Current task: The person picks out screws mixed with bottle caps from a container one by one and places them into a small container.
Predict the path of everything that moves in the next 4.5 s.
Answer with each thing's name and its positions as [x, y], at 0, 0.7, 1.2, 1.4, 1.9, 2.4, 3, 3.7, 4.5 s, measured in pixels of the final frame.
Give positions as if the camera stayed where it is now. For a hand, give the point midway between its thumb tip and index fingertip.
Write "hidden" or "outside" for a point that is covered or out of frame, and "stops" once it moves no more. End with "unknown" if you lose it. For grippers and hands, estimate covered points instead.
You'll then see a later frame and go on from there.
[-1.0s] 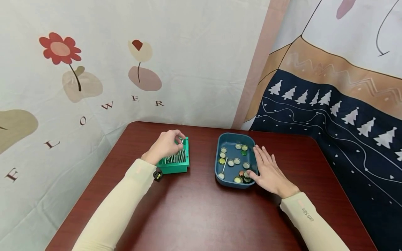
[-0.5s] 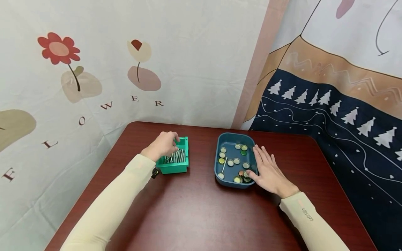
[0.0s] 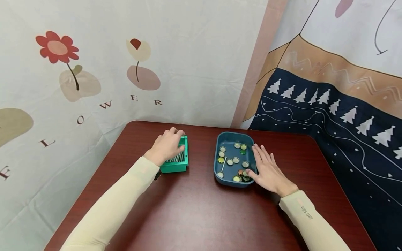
long silver screw: [224, 165] [224, 165] [224, 165] [224, 165] [224, 165] hidden hidden [234, 158] [220, 147]
left hand: [178, 141] [205, 147] [220, 152] [224, 154] [228, 158] [225, 162] [223, 165] [232, 158] [216, 149]

